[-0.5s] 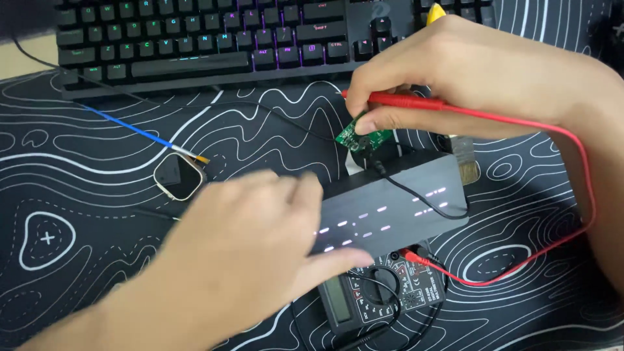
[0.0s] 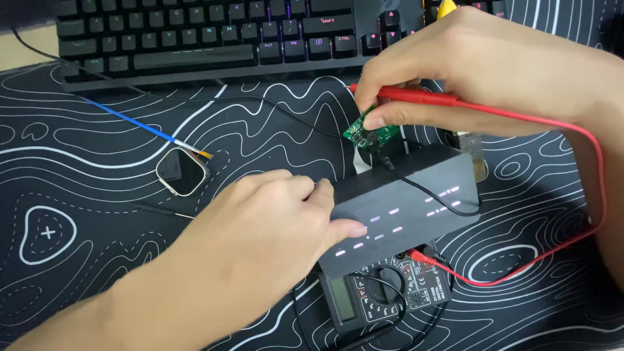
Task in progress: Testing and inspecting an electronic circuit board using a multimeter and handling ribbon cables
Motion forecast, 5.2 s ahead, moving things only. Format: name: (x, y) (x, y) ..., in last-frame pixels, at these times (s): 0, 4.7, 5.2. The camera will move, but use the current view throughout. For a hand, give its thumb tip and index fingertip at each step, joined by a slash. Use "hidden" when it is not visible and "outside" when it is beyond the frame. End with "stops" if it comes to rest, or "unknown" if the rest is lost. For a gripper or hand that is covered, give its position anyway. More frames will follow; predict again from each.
gray digital clock housing: (395, 213) (406, 206) (414, 207)
left hand: (356, 241)/(306, 222) (370, 220)/(361, 244) (371, 220)/(345, 245)

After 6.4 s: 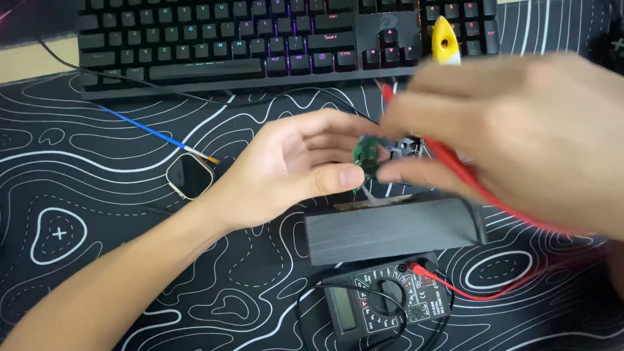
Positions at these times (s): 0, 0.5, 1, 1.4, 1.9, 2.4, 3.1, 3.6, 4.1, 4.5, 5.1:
gray digital clock housing: (392, 229) (392, 229) (392, 229) (369, 268) (356, 250) (369, 256) (379, 228) (359, 220) stops
green circuit board with ribbon cable: (368, 156) (366, 163) (372, 189) (326, 320) (326, 320) (320, 211) (408, 297) (408, 297) (411, 302) (391, 315) (379, 325)
red multimeter probe: (429, 144) (437, 168) (491, 167) (415, 221) (425, 211) (368, 176) (487, 234) (484, 213) (438, 257) (427, 280) (422, 77)
black plastic battery compartment: (395, 148) (395, 148) (395, 148) (395, 148) (395, 148) (395, 148) (395, 148) (395, 148) (395, 148) (395, 148) (363, 150)
black power cable with plug: (425, 195) (391, 182) (389, 218) stops
black digital multimeter: (384, 297) (384, 297) (384, 297) (384, 297) (384, 297) (384, 297) (384, 297) (385, 298) (372, 298) (362, 306) (362, 306)
left hand: (359, 181)/(377, 132) (369, 203)/(378, 141) (386, 224)/(369, 168) outside/(425, 340) unknown
right hand: (391, 183)/(396, 140) (408, 177)/(427, 166) (447, 214)/(446, 154) (410, 277)/(408, 234) (391, 249)/(389, 217) (342, 227)/(360, 226) (466, 282)/(442, 253) (442, 323)/(433, 250) (402, 320)/(403, 275) (392, 318)/(392, 284) (388, 149)/(379, 116)

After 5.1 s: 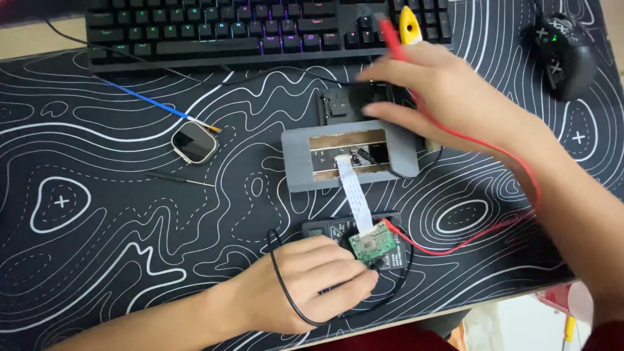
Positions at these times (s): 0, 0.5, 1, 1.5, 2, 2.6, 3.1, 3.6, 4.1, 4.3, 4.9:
gray digital clock housing: (349, 154) (349, 154) (349, 154) (349, 154) (349, 154) (349, 154) (349, 154) (382, 173) (364, 175) stops
red multimeter probe: (396, 51) (380, 44) (393, 57) (442, 18) (377, 91) (432, 153) (445, 151) (470, 139) (440, 93) (417, 103) (449, 131)
black multimeter probe: (333, 287) (321, 289) (336, 332) (340, 329) (341, 326) (339, 319) (337, 313) (339, 310) (334, 286) stops
black plastic battery compartment: (353, 103) (368, 108) (379, 107) (409, 64) (361, 162) (364, 154) (364, 154) (364, 154) (364, 154) (360, 163) (354, 159)
black power cable with plug: (367, 156) (367, 156) (367, 156) (367, 156) (367, 156) (391, 184) (384, 186) (412, 192) (377, 183) (377, 183) (400, 158)
left hand: (368, 282)/(369, 278) (363, 277)/(357, 278) (374, 321)/(369, 295) (377, 319)/(365, 294) (373, 319)/(361, 293) (371, 325)/(355, 299) (377, 327)/(353, 302) (381, 322)/(354, 300) (381, 321)/(356, 295) stops
right hand: (371, 111)/(362, 85) (372, 121)/(372, 87) (390, 133)/(370, 79) (401, 58)/(423, 70) (345, 161)/(350, 138) (434, 205)/(445, 199) (441, 192)/(459, 199) (465, 200)/(467, 194) (413, 202)/(411, 121) (390, 195)/(382, 118) (421, 179)/(405, 161)

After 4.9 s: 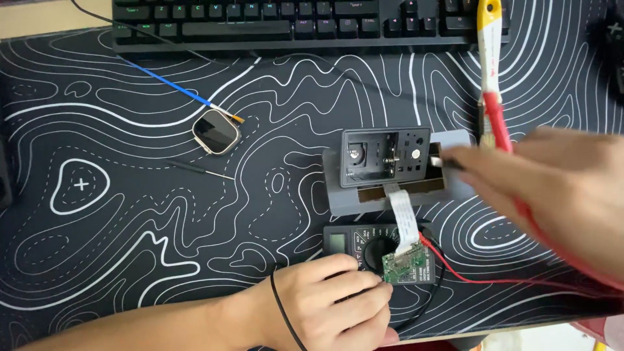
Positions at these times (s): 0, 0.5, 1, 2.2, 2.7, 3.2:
gray digital clock housing: (398, 177) (398, 177) (398, 177) (384, 159) (387, 158) (382, 157)
red multimeter probe: (500, 132) (477, 102) (476, 105) (438, 112) (488, 67) (463, 80)
black multimeter probe: (351, 296) (339, 303) (346, 253) (348, 238) (354, 252) (355, 249)
black plastic battery compartment: (385, 156) (385, 156) (405, 159) (385, 158) stops
black power cable with plug: (451, 163) (437, 142) hidden hidden (464, 133) (427, 127)
left hand: (401, 339)/(375, 312) (376, 275)/(367, 254) (364, 229)/(346, 231) (361, 212)/(344, 206) (371, 226)/(342, 214) (369, 222)/(340, 214)
right hand: (460, 184)/(442, 163) (442, 147)/(458, 138) (485, 139)/(439, 120) (426, 193)/(405, 120) (457, 158)/(428, 105) (448, 133)/(425, 127)

